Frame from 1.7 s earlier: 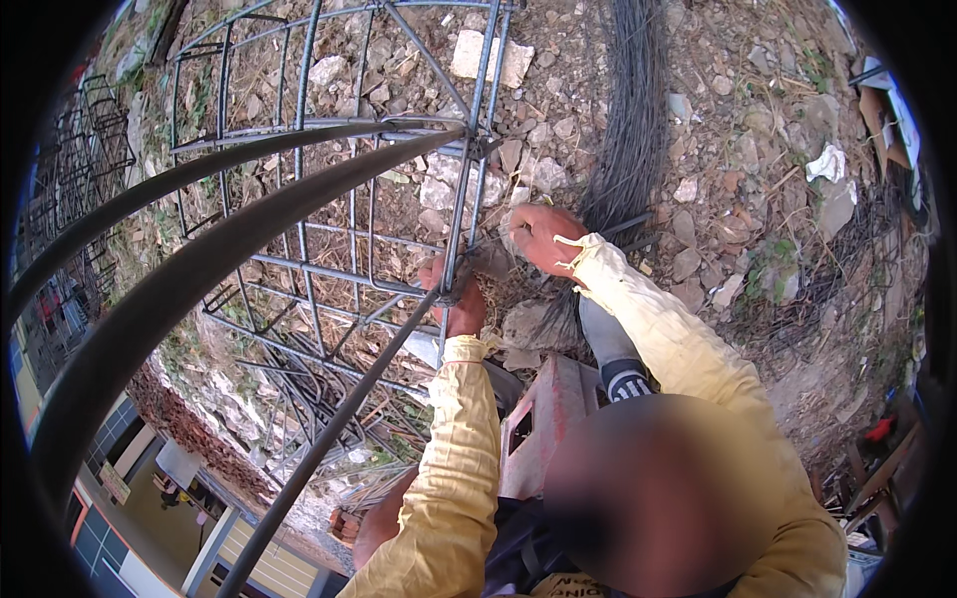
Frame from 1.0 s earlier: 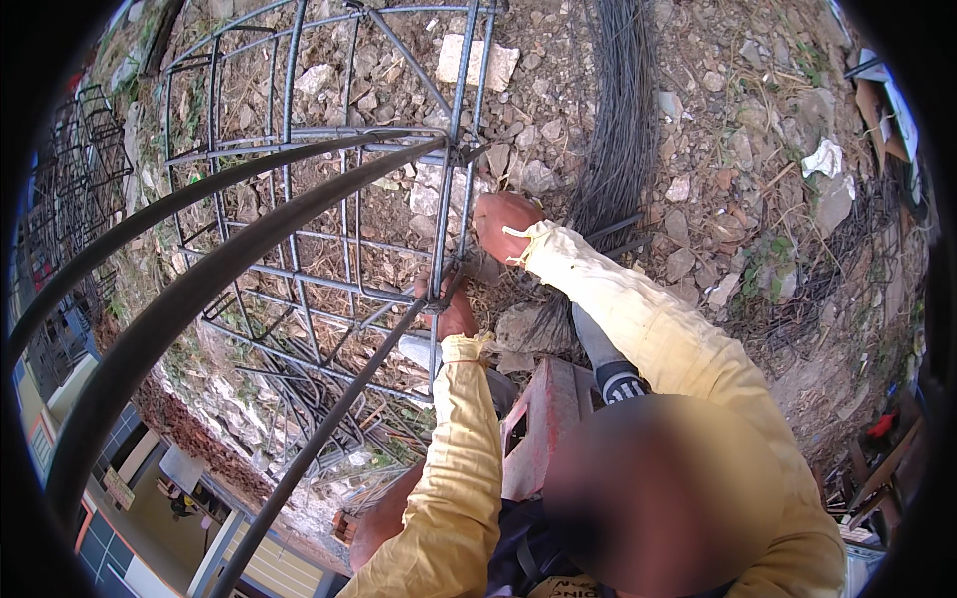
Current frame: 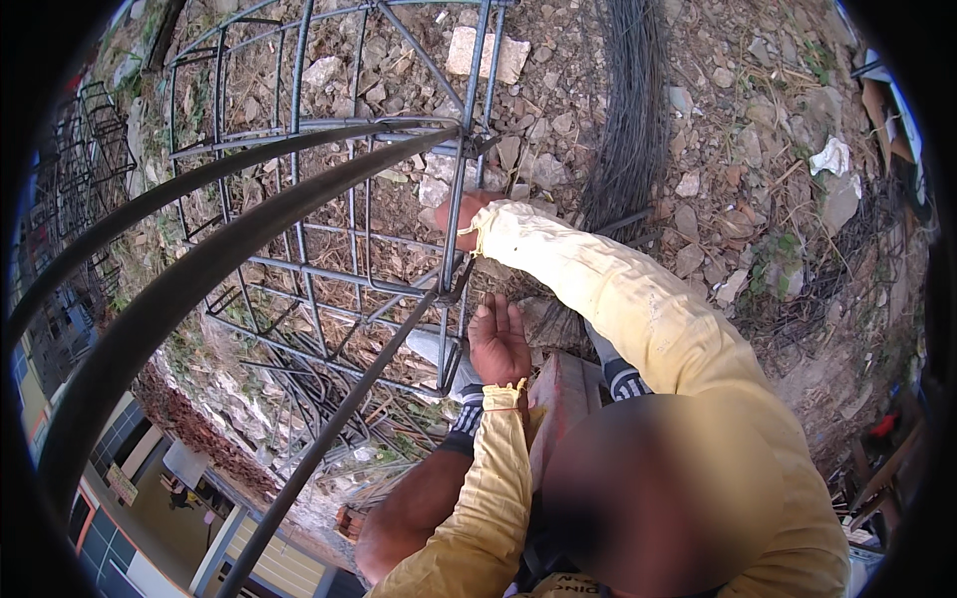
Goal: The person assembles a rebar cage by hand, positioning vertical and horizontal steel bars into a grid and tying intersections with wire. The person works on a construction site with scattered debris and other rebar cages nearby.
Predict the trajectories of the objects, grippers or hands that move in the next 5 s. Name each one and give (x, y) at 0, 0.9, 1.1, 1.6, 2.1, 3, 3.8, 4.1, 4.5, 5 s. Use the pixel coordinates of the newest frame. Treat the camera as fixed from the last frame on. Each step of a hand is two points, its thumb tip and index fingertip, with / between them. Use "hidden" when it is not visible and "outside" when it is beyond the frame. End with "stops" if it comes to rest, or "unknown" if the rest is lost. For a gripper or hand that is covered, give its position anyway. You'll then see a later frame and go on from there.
short piece of tie wire: (467, 269) (440, 276) stops
left hand: (467, 316)/(471, 307) (412, 265)/(411, 263) (409, 264)/(419, 258) (387, 264)/(418, 247) (460, 291)/(456, 281) (435, 284)/(445, 286) (433, 308)/(426, 287) (423, 297)/(426, 283) (430, 281)/(426, 276) (451, 275)/(437, 269)
right hand: (442, 243)/(438, 236) (448, 250)/(444, 248) (450, 244)/(432, 228) (440, 248)/(438, 239) (485, 274)/(481, 269) (479, 260)/(468, 247) (475, 260)/(472, 252) (475, 262)/(469, 249) (472, 264)/(467, 252) (471, 292)/(476, 281)

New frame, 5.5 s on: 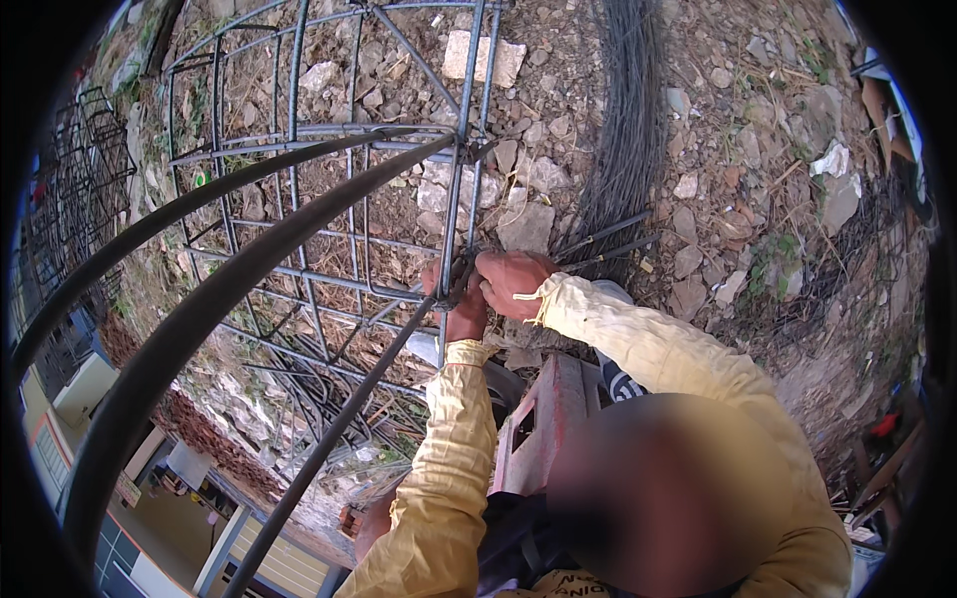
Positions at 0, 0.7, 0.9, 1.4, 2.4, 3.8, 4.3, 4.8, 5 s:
long-handled steel pincers: (600, 247) (600, 247) (600, 247) (600, 247) (600, 247) (504, 293) (516, 287) (519, 303) (525, 299)
left hand: (478, 270)/(461, 256) (483, 260)/(468, 251) (475, 263)/(461, 254) (480, 260)/(459, 254) (470, 281)/(457, 270) (474, 278)/(460, 265) (471, 278)/(455, 268) (465, 289)/(453, 275) (468, 289)/(454, 277)
right hand: (489, 284)/(493, 274) (471, 245)/(471, 232) (478, 228)/(475, 241) (498, 252)/(501, 245) (614, 264)/(605, 253) (548, 290)/(528, 265) (538, 283)/(560, 269) (528, 307)/(552, 306) (548, 316)/(563, 298)

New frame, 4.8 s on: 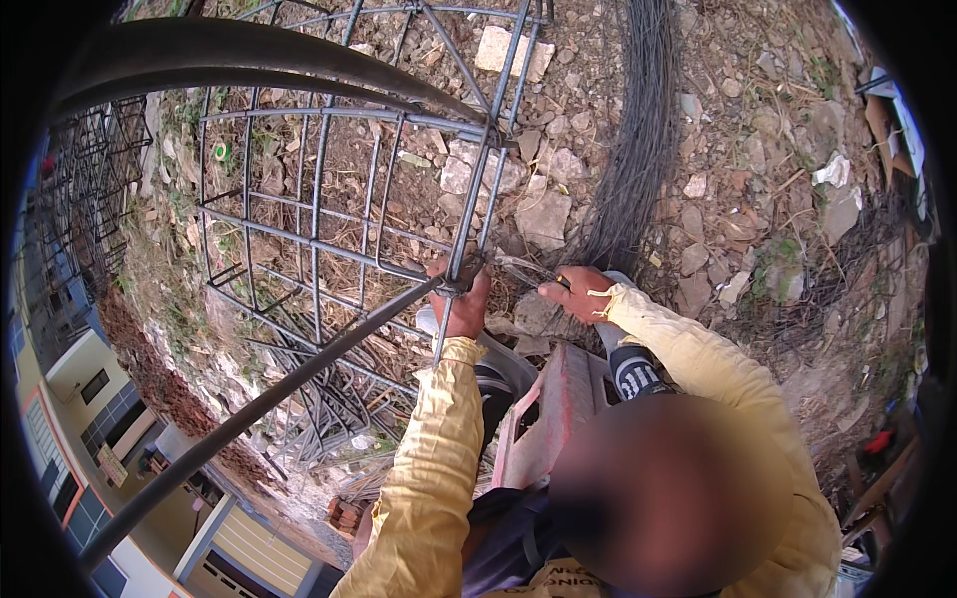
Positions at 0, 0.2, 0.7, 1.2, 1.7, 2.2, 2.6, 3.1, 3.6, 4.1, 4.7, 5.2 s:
long-handled steel pincers: (541, 275) (551, 265) (549, 254) (560, 273) (551, 260) (549, 249) (550, 240) (561, 233) (540, 223) (549, 221) (553, 227) (557, 226)
right hand: (541, 292)/(563, 294) (562, 300)/(576, 285) (569, 265)/(580, 265) (574, 285)/(571, 290) (580, 285)/(575, 248) (565, 253)/(579, 267) (566, 261)/(585, 231) (556, 233)/(581, 245) (557, 248)/(559, 206) (569, 203)/(577, 227) (567, 192)/(566, 225) (603, 262)/(558, 219)

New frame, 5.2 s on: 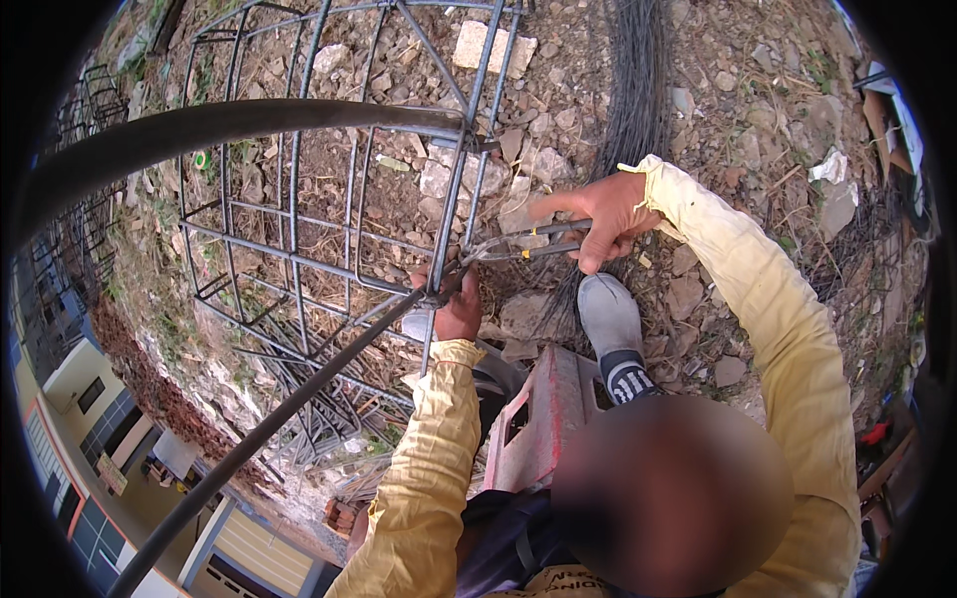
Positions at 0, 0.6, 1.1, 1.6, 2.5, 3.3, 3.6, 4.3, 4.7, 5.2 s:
left hand: (469, 266)/(454, 255) (466, 264)/(451, 254) (465, 265)/(452, 254) (470, 275)/(446, 262) (507, 219)/(516, 217) (510, 225)/(534, 223) (474, 233)/(509, 226) (488, 221)/(513, 230) (486, 224)/(504, 231) (488, 229)/(513, 230)
right hand: (587, 270)/(540, 222) (555, 255)/(561, 219) (557, 221)/(572, 237) (538, 215)/(560, 249) (627, 194)/(625, 215) (576, 252)/(571, 231) (567, 279)/(575, 253) (568, 247)/(570, 233) (582, 269)/(578, 246) (563, 290)/(580, 273)

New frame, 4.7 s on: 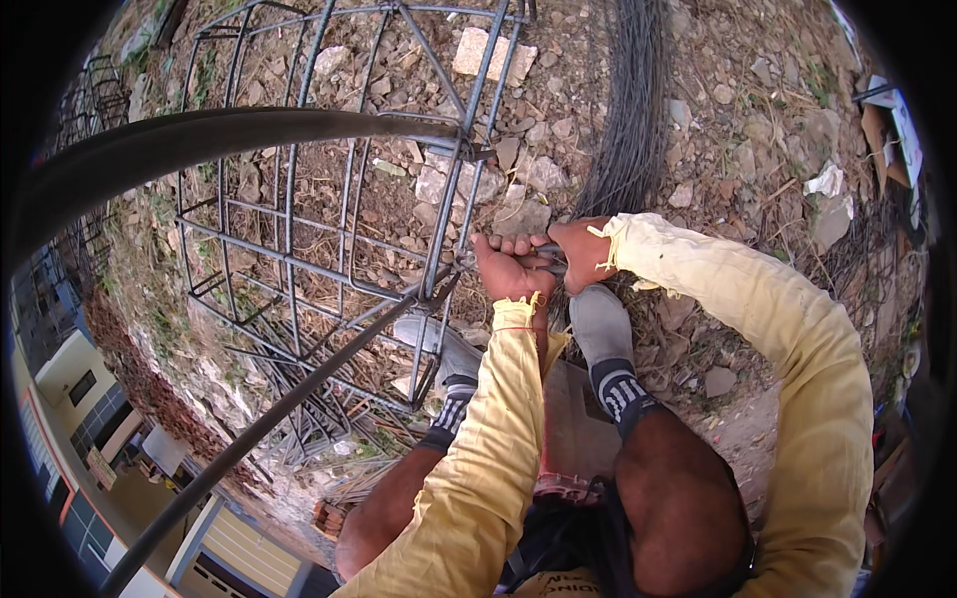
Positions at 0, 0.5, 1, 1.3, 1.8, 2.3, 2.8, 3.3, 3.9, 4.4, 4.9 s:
long-handled steel pincers: (537, 259) (524, 265) (524, 269) (530, 272) (539, 308) (636, 269) hidden hidden hidden hidden hidden
L-shaped steel rebar: hidden hidden hidden hidden hidden hidden hidden hidden hidden (324, 440) (288, 449)
left hand: (476, 233)/(494, 240) (478, 238)/(502, 240) (478, 239)/(504, 244) (491, 226)/(498, 234) (503, 251)/(501, 260) (529, 332)/(530, 328) outside/(368, 592) (464, 440)/(468, 442) (451, 448)/(449, 443) (334, 449)/(341, 433) (272, 488)/(271, 488)
right hand: (570, 279)/(567, 256) (551, 300)/(568, 282) (540, 303)/(555, 285) (543, 293)/(558, 283) (521, 312)/(538, 322) (655, 299)/(664, 295) (622, 345)/(629, 338) (562, 396)/(574, 385) (550, 403)/(564, 393) (580, 383)/(595, 377) (793, 364)/(797, 369)

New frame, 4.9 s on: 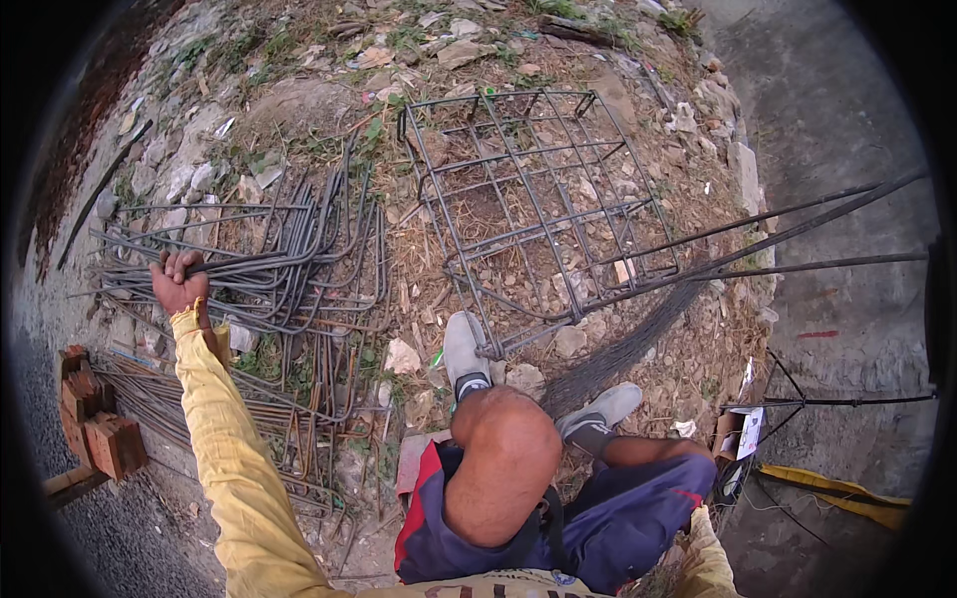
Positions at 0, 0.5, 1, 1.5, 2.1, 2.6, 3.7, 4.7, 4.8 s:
L-shaped steel rebar: (239, 265) (349, 297) (790, 350) (652, 219) (648, 182) (686, 177) (673, 252) (703, 255) (702, 262)
left hand: (154, 261)/(164, 260) (372, 263)/(435, 257) (724, 405)/(698, 403) (626, 304)/(607, 342) (604, 286)/(595, 279) (493, 315)/(491, 314) (457, 312)/(437, 305) (520, 370)/(511, 378) (521, 367)/(511, 375)
right hand: (661, 481)/(660, 489) (771, 402)/(767, 382) unknown

